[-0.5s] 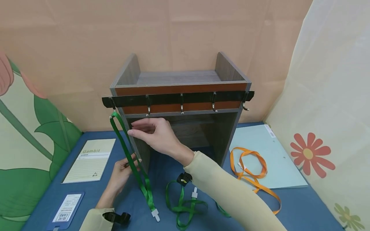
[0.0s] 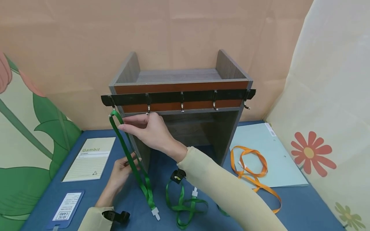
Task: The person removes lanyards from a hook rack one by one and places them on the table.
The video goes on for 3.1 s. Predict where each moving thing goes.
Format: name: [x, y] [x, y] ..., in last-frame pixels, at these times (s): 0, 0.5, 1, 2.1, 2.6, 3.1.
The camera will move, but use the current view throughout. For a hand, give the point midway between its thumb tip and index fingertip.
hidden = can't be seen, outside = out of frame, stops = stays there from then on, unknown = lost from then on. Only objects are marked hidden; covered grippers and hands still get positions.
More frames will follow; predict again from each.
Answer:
green lanyard with white clip: [133, 166] [134, 166] [134, 167] [148, 158] [144, 155] [142, 143]
right hand: [120, 124] [117, 125] [120, 127] [129, 120] [132, 111] [130, 98]

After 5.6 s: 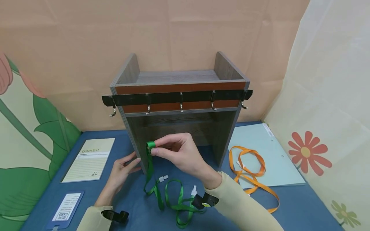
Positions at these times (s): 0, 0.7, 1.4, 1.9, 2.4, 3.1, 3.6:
green lanyard with white clip: [149, 176] [150, 187] [148, 196] [146, 204] [146, 210] stops
right hand: [151, 150] [150, 163] [147, 181] [143, 189] [144, 194] [145, 218] [151, 223]

